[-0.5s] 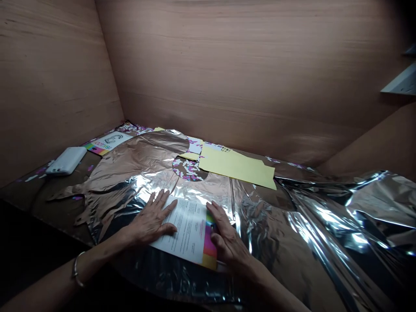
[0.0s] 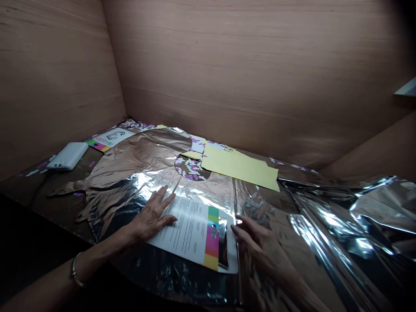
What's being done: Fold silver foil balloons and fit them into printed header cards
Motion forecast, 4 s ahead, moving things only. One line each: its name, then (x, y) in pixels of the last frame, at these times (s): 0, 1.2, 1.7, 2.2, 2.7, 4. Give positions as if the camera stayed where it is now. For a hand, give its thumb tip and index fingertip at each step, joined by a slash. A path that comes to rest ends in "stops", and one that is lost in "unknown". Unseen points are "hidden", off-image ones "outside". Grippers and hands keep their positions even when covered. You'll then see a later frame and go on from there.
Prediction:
white printed header card with rainbow stripe: (194, 232) (219, 206) (217, 218) (214, 205) (214, 238) (212, 244)
left hand: (176, 217)/(174, 196) (193, 165)/(200, 163) (194, 169)/(201, 174) (202, 177)/(206, 174) (220, 204)/(223, 204) (200, 286)/(202, 284)
right hand: (230, 225)/(228, 218) (259, 220)/(253, 228) (270, 223)/(234, 212) (240, 205)/(222, 201) (245, 294)/(237, 268) (238, 309)/(227, 293)

